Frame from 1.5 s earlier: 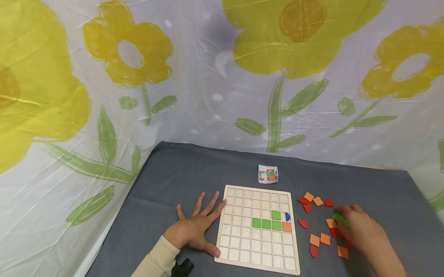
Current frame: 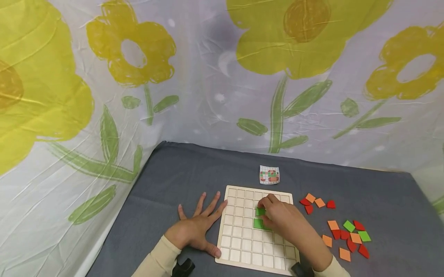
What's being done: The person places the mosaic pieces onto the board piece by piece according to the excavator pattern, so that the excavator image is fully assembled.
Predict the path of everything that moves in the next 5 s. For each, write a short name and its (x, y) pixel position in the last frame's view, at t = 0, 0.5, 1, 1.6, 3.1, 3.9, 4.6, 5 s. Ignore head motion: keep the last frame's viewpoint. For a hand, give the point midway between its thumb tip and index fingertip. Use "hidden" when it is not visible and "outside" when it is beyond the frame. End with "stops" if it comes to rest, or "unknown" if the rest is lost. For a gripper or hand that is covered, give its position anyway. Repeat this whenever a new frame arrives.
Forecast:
red quarter-circle tile: (309, 209) (309, 209) (309, 209) (309, 209) hidden (308, 207) (295, 200) (280, 206)
right hand: (256, 211) (254, 211) (253, 212) (252, 213) (287, 204) (298, 210) (288, 200) (274, 205)

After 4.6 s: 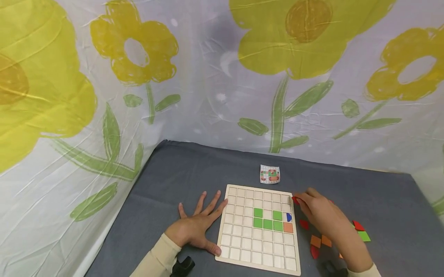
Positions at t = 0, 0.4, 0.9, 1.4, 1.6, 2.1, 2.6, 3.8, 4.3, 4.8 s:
red quarter-circle tile: (296, 200) (280, 206) (267, 212) stops
right hand: (288, 199) (274, 204) (263, 211) (262, 213) (262, 213) (261, 214) (261, 214) (293, 199) stops

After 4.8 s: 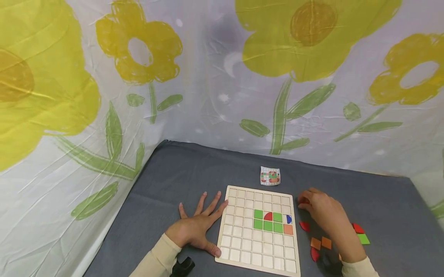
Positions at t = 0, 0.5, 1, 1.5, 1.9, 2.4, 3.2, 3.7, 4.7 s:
red quarter-circle tile: (303, 202) (282, 210) (265, 221) (260, 231) (258, 235) stops
right hand: (292, 204) (277, 208) (260, 220) (254, 229) (253, 232) (252, 231) (251, 236) (256, 231) (322, 226)

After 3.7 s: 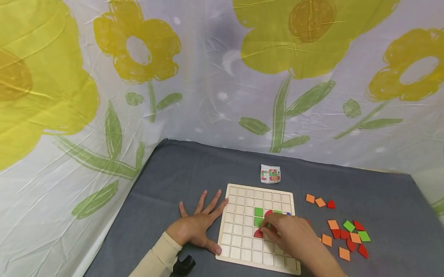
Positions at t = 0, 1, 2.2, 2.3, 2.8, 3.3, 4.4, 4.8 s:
orange square tile: (333, 225) (332, 225) (316, 221) (310, 222) (283, 226) (269, 232) stops
right hand: (257, 229) (322, 223) (307, 227) (303, 227) (278, 226) (265, 234) stops

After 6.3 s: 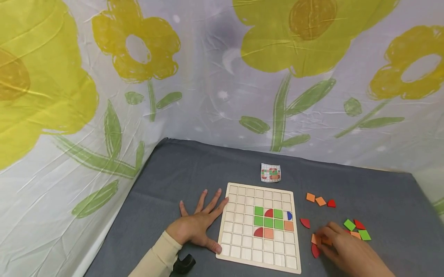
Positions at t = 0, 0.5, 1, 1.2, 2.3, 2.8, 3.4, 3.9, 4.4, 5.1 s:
orange square tile: (315, 239) (314, 238) (312, 236) (306, 235) (278, 234) stops
red quarter-circle tile: (305, 222) (305, 222) (305, 222) (305, 222) (305, 222) (305, 222) (305, 222) (305, 223) (306, 219) (293, 229)
right hand: (307, 243) (307, 243) (306, 240) (301, 237) (276, 234) (276, 234) (294, 223) (298, 226) (301, 221) (288, 228)

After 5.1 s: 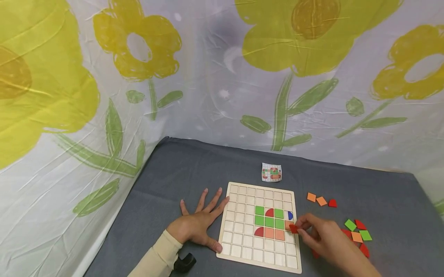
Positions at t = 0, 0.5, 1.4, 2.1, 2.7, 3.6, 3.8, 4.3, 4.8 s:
red quarter-circle tile: (293, 229) (290, 236) stops
red quarter-circle tile: (316, 254) (316, 254) (316, 254) (316, 254) (316, 254) (315, 251) (315, 250) (314, 250) (302, 243)
right hand: (289, 227) (283, 234) (281, 238) (281, 238) (295, 231) (308, 245) (305, 248) (303, 251) (292, 244)

